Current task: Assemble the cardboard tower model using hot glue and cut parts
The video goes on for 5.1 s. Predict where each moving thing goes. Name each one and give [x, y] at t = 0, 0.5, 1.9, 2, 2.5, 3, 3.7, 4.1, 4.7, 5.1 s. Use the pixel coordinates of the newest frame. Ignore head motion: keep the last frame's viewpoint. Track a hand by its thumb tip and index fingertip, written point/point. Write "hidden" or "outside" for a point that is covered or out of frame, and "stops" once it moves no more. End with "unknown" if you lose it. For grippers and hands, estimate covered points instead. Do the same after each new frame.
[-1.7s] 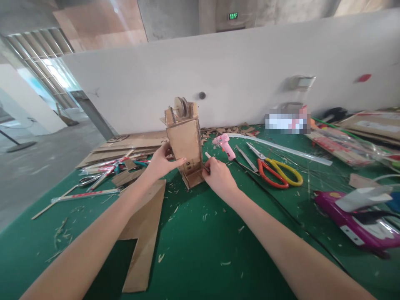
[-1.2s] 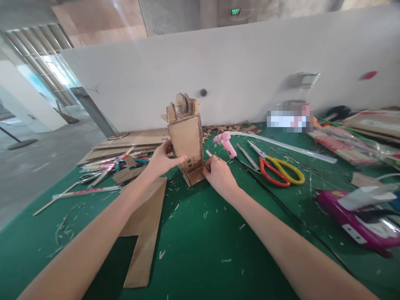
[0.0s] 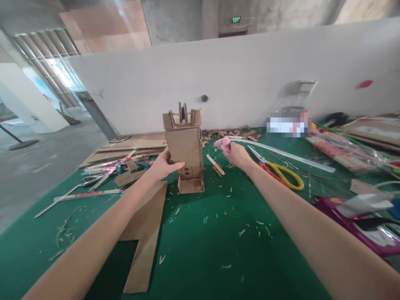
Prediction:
pink hot glue gun: [224, 145] [230, 157] [222, 178] [221, 178] [221, 180] [223, 178] [219, 177] stops
left hand: [186, 163]/[183, 150] [183, 162]/[182, 148] [184, 162]/[182, 151] [184, 162]/[182, 152] [183, 162]/[180, 145] [195, 174]/[195, 169] [192, 185]/[198, 177] [196, 187]/[199, 179] stops
right hand: [225, 152]/[228, 149] [229, 168]/[222, 161] [215, 183]/[205, 179] [215, 184]/[206, 180] [215, 185]/[205, 181] [216, 183]/[210, 181] [214, 182]/[208, 180] [210, 181]/[203, 178] [210, 182]/[209, 182] [211, 182]/[209, 180]

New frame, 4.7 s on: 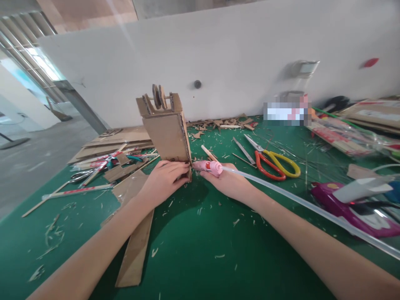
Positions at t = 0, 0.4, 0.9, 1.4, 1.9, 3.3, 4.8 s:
right hand: [202, 173]/[202, 172] [203, 173]/[201, 170] [203, 173]/[202, 173] [201, 172]/[199, 171] [201, 173]/[200, 174] [205, 182]/[198, 183] [202, 173]/[201, 173]

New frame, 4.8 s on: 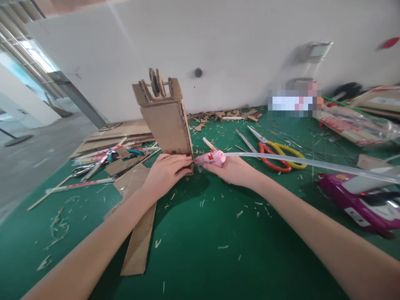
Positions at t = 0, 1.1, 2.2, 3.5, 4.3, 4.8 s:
pink hot glue gun: [212, 158] [213, 158] [212, 159] [214, 163] [212, 161] [213, 166]

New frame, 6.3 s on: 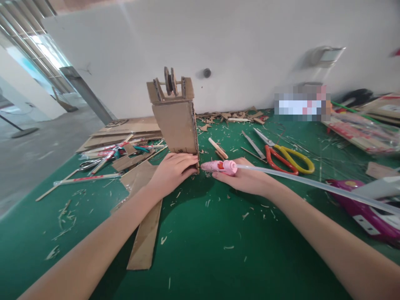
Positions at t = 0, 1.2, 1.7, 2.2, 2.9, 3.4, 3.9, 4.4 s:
cardboard tower model: [177, 124] [176, 125] [179, 126] [187, 126] stops
pink hot glue gun: [222, 167] [235, 150] [241, 147] [240, 159] [225, 166] [216, 157] [213, 153] [213, 152]
left hand: [197, 170]/[200, 162] [172, 149]/[159, 129] [180, 146]/[170, 126] [190, 152]/[181, 137] [191, 154]/[181, 140] stops
right hand: [215, 175]/[208, 171] [225, 153]/[222, 155] [230, 150]/[226, 150] [232, 166]/[220, 157] [219, 170]/[221, 172] [211, 161]/[207, 159] [207, 158]/[208, 161] [206, 157]/[206, 160]

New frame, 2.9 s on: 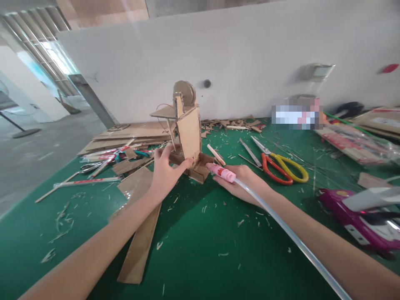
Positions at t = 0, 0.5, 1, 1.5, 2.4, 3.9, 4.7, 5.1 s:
pink hot glue gun: [222, 172] [213, 164] [210, 160] [211, 159] [213, 159] [213, 161] [212, 157] [215, 159]
right hand: [216, 177]/[218, 178] [208, 168]/[205, 165] [204, 164]/[205, 168] [203, 163]/[203, 167] [204, 162]/[203, 161] [205, 164]/[206, 167] [203, 162]/[204, 166] [205, 163]/[205, 164]

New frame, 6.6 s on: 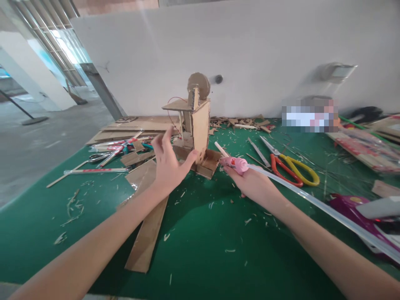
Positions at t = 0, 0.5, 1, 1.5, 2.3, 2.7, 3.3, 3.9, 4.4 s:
pink hot glue gun: [236, 164] [228, 156] [223, 156] [224, 157] [232, 161] [236, 164] [237, 165] [223, 157] [224, 158]
left hand: [195, 154]/[174, 129] [200, 92]/[161, 30] [206, 112]/[192, 74] [203, 112]/[193, 74] [203, 113]/[190, 75] [204, 113]/[191, 76] [204, 113]/[191, 77] [202, 112]/[193, 78] [201, 113]/[191, 76]
right hand: [225, 166]/[226, 171] [218, 159]/[216, 160] [214, 160]/[213, 159] [214, 160]/[215, 159] [221, 163]/[221, 166] [224, 166]/[224, 168] [226, 167]/[228, 171] [214, 161]/[215, 161] [214, 162]/[216, 161]

